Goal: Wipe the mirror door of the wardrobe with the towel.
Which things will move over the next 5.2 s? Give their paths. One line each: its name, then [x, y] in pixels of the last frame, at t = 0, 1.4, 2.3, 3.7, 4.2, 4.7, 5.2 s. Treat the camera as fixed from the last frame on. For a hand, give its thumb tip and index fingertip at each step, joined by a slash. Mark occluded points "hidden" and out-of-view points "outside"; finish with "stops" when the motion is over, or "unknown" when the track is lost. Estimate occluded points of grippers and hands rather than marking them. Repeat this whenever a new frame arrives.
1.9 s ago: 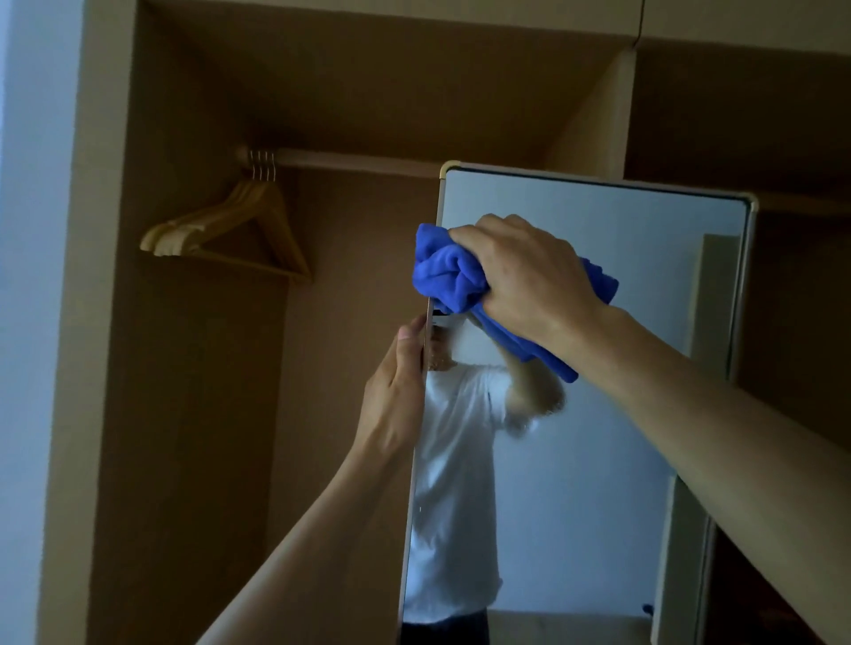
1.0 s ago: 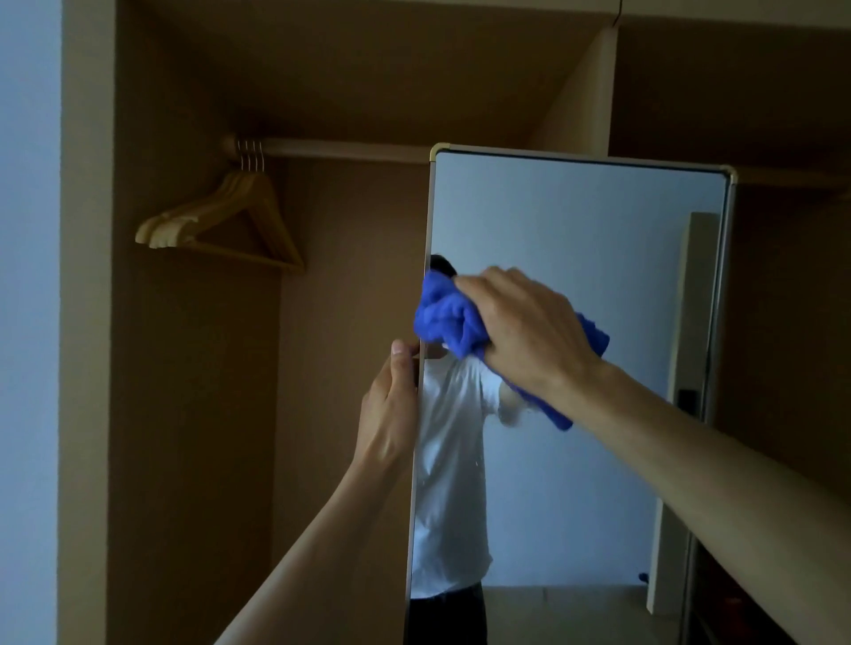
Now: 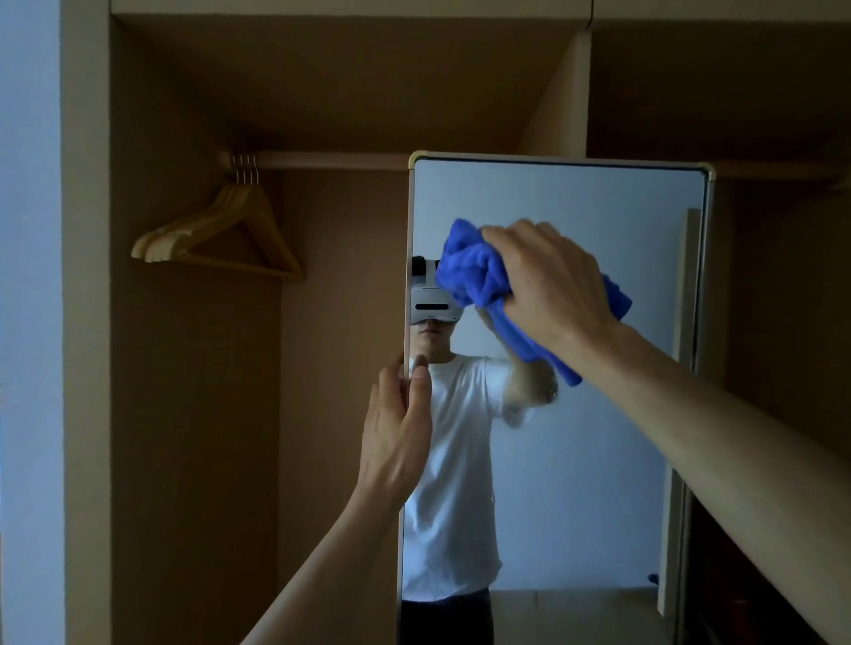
blue towel: [505, 286] [580, 353] [636, 365] [678, 344] [674, 325] [541, 321] [423, 335]
left hand: [418, 365]/[422, 363] [476, 380]/[404, 360] [466, 384]/[396, 363] [461, 397]/[401, 369] [461, 395]/[407, 367] [440, 395]/[411, 368] [397, 383]/[415, 369]
right hand: [498, 281]/[499, 263] [583, 348]/[582, 350] [634, 369]/[615, 341] [701, 340]/[699, 302] [698, 308]/[709, 270] [548, 302]/[559, 277] [431, 328]/[439, 295]

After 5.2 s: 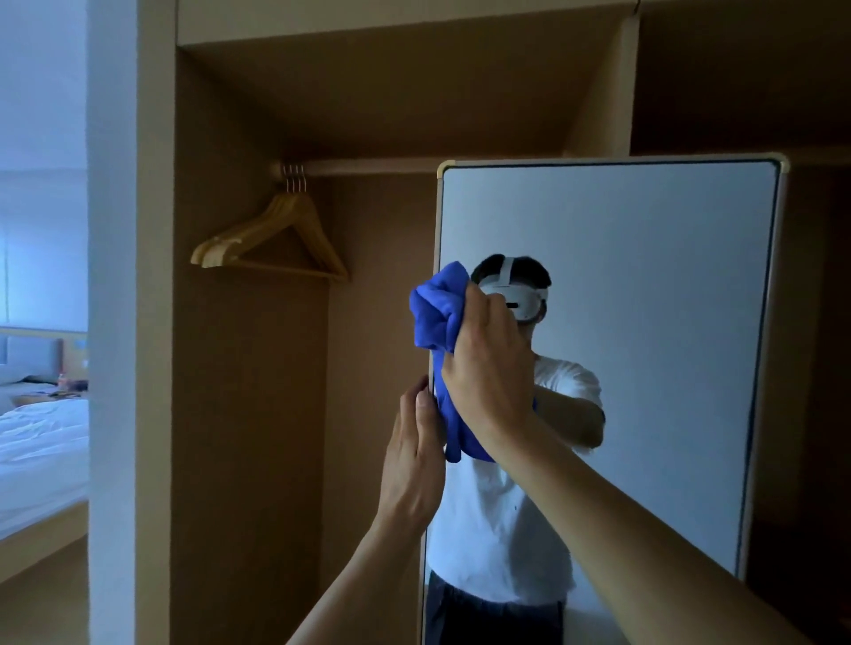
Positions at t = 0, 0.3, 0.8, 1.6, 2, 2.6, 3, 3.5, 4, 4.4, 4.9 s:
blue towel: [449, 343] [490, 365] [670, 394] [612, 418] [523, 414] [502, 495] [510, 474] [534, 491] [568, 458] [592, 462] [623, 518]
left hand: [419, 390]/[441, 377] [441, 405]/[445, 398] [448, 416]/[425, 391] [455, 447]/[429, 407] [430, 444]/[440, 417] [398, 430]/[437, 426] [400, 440]/[445, 440] [428, 476]/[437, 457] [452, 489]/[443, 473] [462, 494]/[429, 463] [473, 507]/[420, 473]
right hand: [457, 336]/[467, 302] [503, 357]/[506, 321] [690, 393]/[706, 339] [617, 413]/[616, 386] [522, 402]/[501, 383] [482, 490]/[455, 461] [493, 459]/[468, 430] [517, 485]/[493, 455] [561, 461]/[530, 421] [585, 459]/[554, 430] [608, 514]/[579, 495]

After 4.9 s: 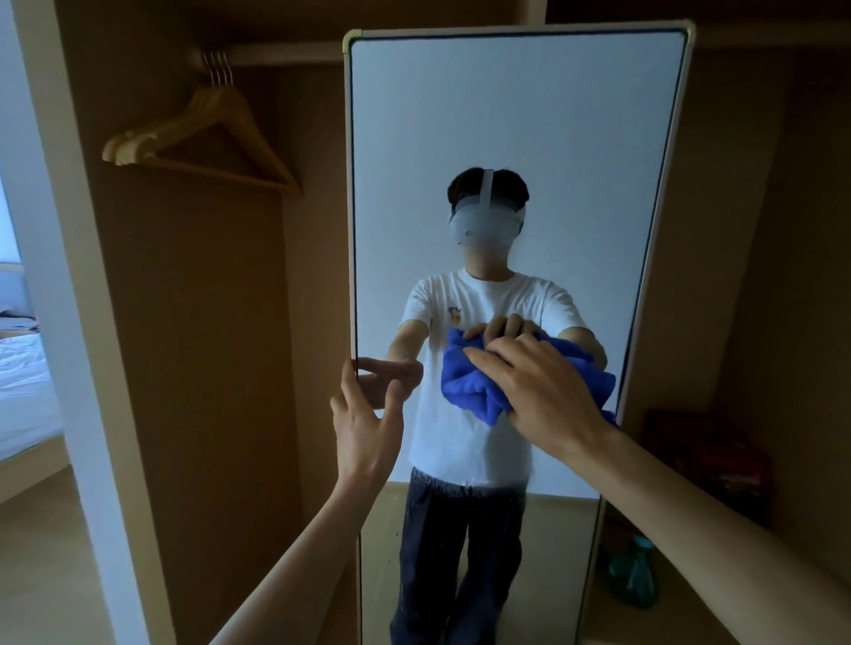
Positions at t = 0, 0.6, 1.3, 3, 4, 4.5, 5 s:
blue towel: [515, 382] [551, 379] [607, 319] [570, 354] [401, 351] [528, 362] [606, 369]
left hand: [392, 382]/[349, 357] [401, 386]/[349, 362] [400, 384]/[349, 364] [389, 386]/[359, 367] [355, 348]/[369, 355] [362, 362]/[355, 362] [367, 364]/[360, 362]
right hand: [500, 378]/[482, 367] [540, 381]/[515, 345] [610, 331]/[582, 274] [566, 331]/[573, 316] [409, 356]/[417, 314] [529, 352]/[539, 326] [608, 339]/[609, 318]

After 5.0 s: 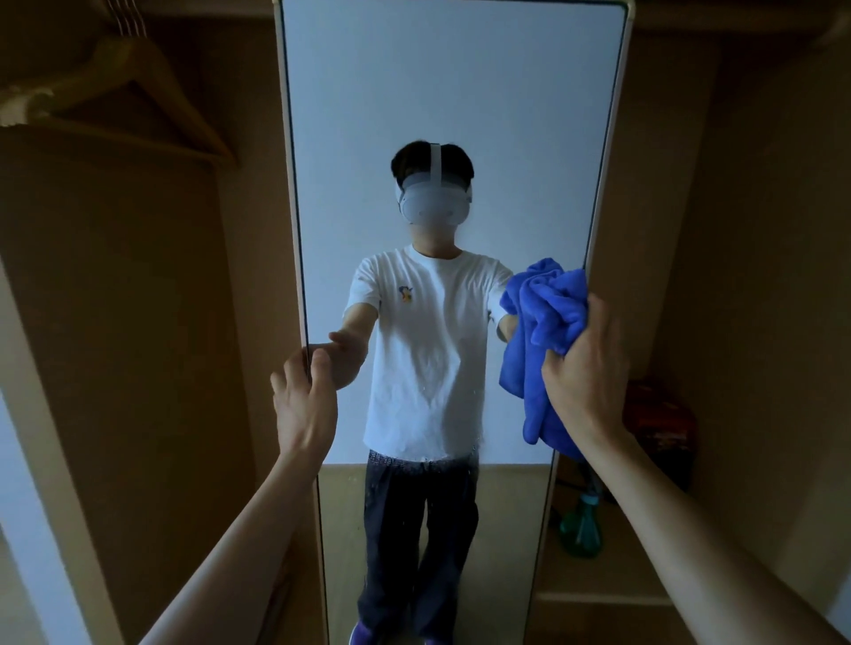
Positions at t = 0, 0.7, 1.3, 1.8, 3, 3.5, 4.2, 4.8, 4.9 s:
blue towel: [551, 343] [383, 336] [363, 364] [365, 448] [405, 473] [439, 406] [463, 469] [505, 399] [506, 415]
left hand: [315, 350]/[308, 349] [298, 362]/[317, 359] [279, 370]/[320, 377] [283, 407]/[316, 411] [313, 440]/[312, 414] [330, 446]/[302, 421] [358, 453]/[302, 429] [370, 455]/[305, 431] [369, 455]/[303, 432]
right hand: [552, 314]/[553, 295] [386, 333]/[400, 295] [348, 360]/[328, 334] [343, 453]/[326, 410] [381, 474]/[365, 440] [423, 409]/[401, 369] [442, 468]/[415, 440] [483, 400]/[464, 370] [482, 417]/[460, 383]

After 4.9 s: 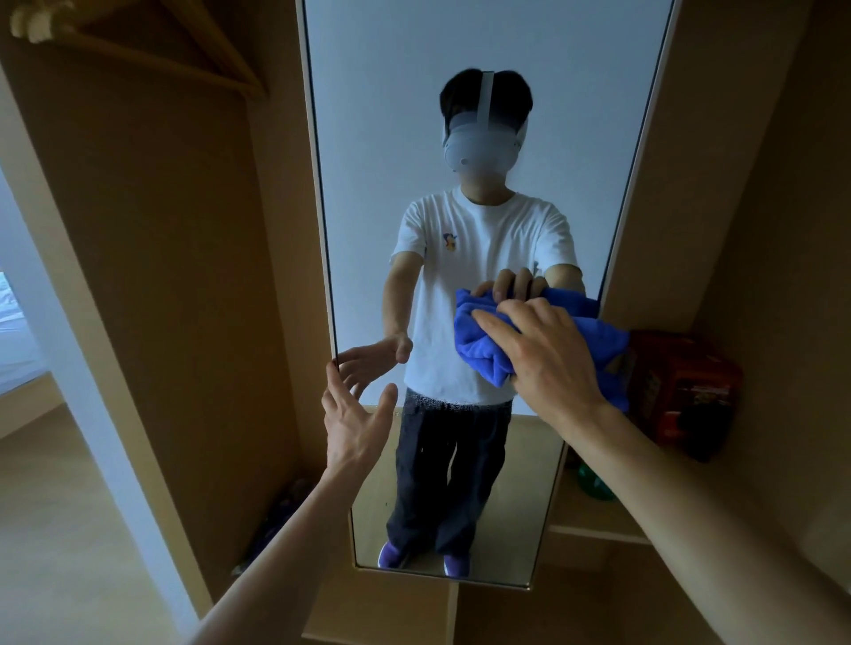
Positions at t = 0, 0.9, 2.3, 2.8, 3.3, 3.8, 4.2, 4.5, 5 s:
blue towel: [529, 350] [562, 331] [568, 383] [550, 380] [451, 374] [360, 381] [349, 375] [400, 369] [521, 377]
left hand: [391, 383]/[330, 358] [385, 389]/[330, 361] [380, 397]/[333, 368] [379, 399]/[338, 370] [374, 405]/[340, 370] [347, 414]/[346, 383] [346, 401]/[342, 380] [352, 396]/[336, 380] [356, 395]/[333, 378]
right hand: [504, 351]/[483, 315] [555, 331]/[531, 296] [568, 382]/[589, 340] [555, 375]/[565, 345] [457, 391]/[462, 345] [357, 388]/[364, 348] [345, 385]/[355, 344] [408, 385]/[413, 334] [521, 377]/[543, 335]

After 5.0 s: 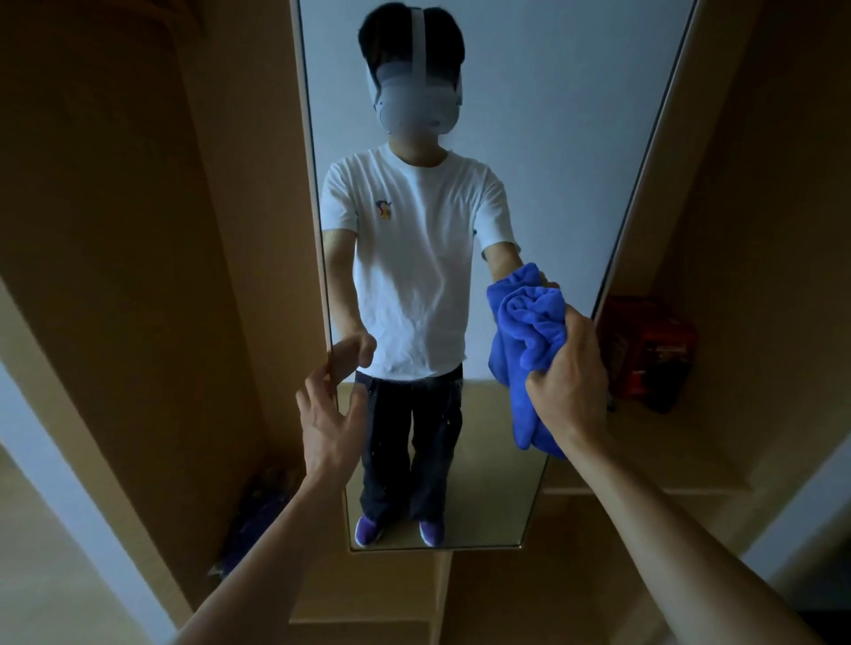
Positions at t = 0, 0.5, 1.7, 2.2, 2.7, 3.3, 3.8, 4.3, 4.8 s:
blue towel: [533, 352] [581, 357] [381, 357] [395, 367] [394, 406] [401, 448] [430, 383] [439, 443] [469, 391]
left hand: [357, 383]/[327, 366] [366, 388]/[333, 364] [348, 387]/[340, 374] [328, 376]/[347, 381] [321, 384]/[341, 387] [324, 391]/[343, 400] [355, 426]/[340, 392] [360, 431]/[341, 391] [366, 437]/[338, 390]
right hand: [533, 353]/[555, 308] [584, 352]/[610, 313] [384, 370]/[393, 317] [385, 375]/[359, 331] [377, 419]/[352, 367] [376, 450]/[362, 416] [406, 386]/[390, 347] [417, 440]/[397, 414] [447, 396]/[429, 355]

